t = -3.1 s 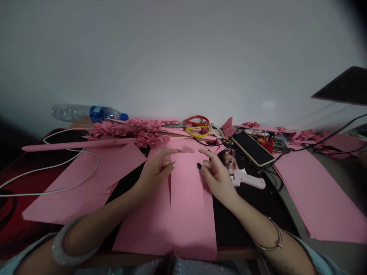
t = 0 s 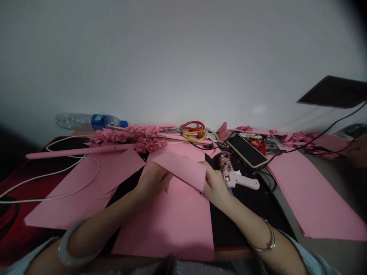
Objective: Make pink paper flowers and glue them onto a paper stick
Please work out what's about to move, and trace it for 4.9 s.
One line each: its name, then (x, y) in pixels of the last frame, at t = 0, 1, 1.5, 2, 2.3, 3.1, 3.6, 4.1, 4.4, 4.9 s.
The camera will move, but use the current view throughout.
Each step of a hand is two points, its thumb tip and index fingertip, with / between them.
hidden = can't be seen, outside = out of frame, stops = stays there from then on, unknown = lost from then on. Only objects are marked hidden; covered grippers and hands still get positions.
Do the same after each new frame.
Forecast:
pink paper strip: (185, 170) (190, 153) (190, 156) (186, 178) (185, 188) (180, 201) (180, 203) stops
right hand: (197, 174)/(193, 170) (198, 172)/(194, 172) (196, 170)/(196, 175) (201, 162)/(202, 172) (200, 163)/(204, 177) (194, 169)/(200, 181) (197, 164)/(200, 178) (197, 166)/(191, 161) (197, 167)/(191, 162) (200, 169)/(195, 162)

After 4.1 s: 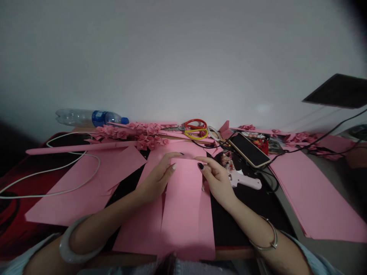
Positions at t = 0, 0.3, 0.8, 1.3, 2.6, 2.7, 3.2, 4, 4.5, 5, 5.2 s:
pink paper strip: (183, 202) (183, 202) (184, 202) (186, 202) stops
left hand: (175, 164)/(181, 156) (175, 164)/(180, 162) (176, 166)/(181, 160) (175, 167)/(181, 156) (178, 179)/(180, 178) (178, 179)/(180, 178) (177, 179)/(180, 177) (175, 173)/(183, 165) (174, 174)/(183, 168) (173, 178)/(182, 167) (171, 183)/(182, 167)
right hand: (199, 165)/(193, 160) (199, 166)/(193, 160) (202, 168)/(197, 161) (203, 168)/(197, 161) (196, 175)/(185, 164) (196, 177)/(183, 164) (193, 180)/(181, 167) (189, 183)/(181, 173) (187, 185)/(180, 175) (194, 185)/(181, 176) (191, 185)/(180, 178)

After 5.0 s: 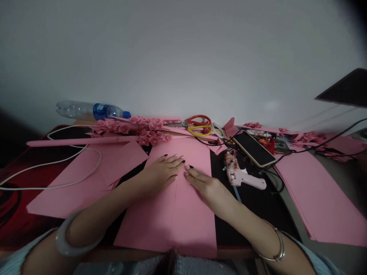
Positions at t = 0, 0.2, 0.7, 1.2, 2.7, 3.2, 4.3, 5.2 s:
left hand: (175, 174)/(185, 164) (173, 180)/(184, 164) (174, 180)/(185, 163) (174, 181)/(182, 164) (178, 175)/(183, 165) (178, 176)/(184, 168) (177, 178)/(186, 170) (178, 177)/(183, 174)
right hand: (196, 183)/(183, 173) (193, 183)/(182, 175) (192, 183)/(183, 176) (195, 182)/(183, 175) (192, 184)/(183, 175) (195, 188)/(182, 175) (207, 204)/(197, 182) (183, 180)/(184, 159)

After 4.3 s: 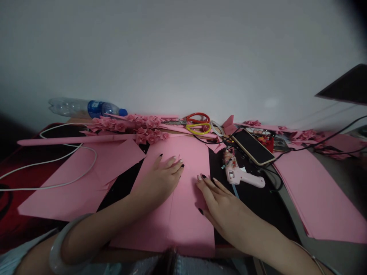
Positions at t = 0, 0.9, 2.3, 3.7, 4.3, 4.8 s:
pink paper strip: (187, 197) (187, 197) (188, 197) (192, 188) stops
left hand: (175, 176)/(184, 169) (175, 176)/(181, 172) (178, 175)/(185, 168) (183, 172)/(185, 157) (184, 175)/(189, 165) (184, 171)/(188, 170)
right hand: (205, 203)/(195, 181) (181, 179)/(181, 157) (191, 176)/(198, 176) (196, 170)/(194, 158) (199, 171)/(199, 162) (203, 162)/(204, 172)

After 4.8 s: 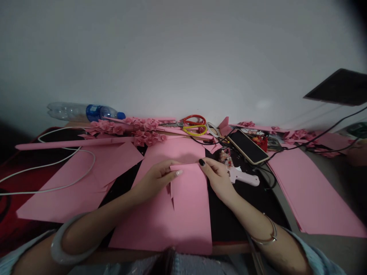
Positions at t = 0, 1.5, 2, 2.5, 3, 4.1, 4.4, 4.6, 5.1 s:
pink paper strip: (190, 189) (186, 196) (186, 198) (186, 200) (186, 203) (171, 193) (175, 194) (175, 197) (182, 195)
left hand: (181, 171)/(185, 170) (182, 178)/(183, 176) (183, 180)/(183, 178) (186, 179)/(182, 182) (185, 178)/(177, 186) (173, 165)/(173, 170) (178, 167)/(176, 172) (180, 171)/(180, 176) (174, 168)/(167, 175)
right hand: (199, 162)/(200, 172) (190, 174)/(203, 182) (197, 170)/(209, 183) (194, 175)/(209, 186) (192, 179)/(209, 188) (195, 168)/(197, 175) (188, 172)/(190, 177) (186, 176)/(192, 183) (189, 171)/(195, 181)

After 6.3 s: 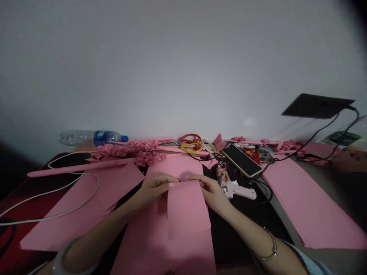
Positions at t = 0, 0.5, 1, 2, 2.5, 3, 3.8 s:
pink paper strip: (188, 206) (185, 192) (185, 179) (186, 199) (191, 210) (187, 209) (190, 208)
left hand: (175, 184)/(178, 185) (177, 184)/(176, 190) (179, 188)/(166, 180) (179, 192)/(179, 180) (169, 174)/(173, 178) (179, 194)/(179, 197) (173, 183)/(172, 190)
right hand: (192, 189)/(185, 179) (193, 182)/(198, 187) (195, 182)/(198, 178) (190, 192)/(188, 185) (195, 185)/(195, 188) (187, 193)/(186, 195) (193, 185)/(197, 193)

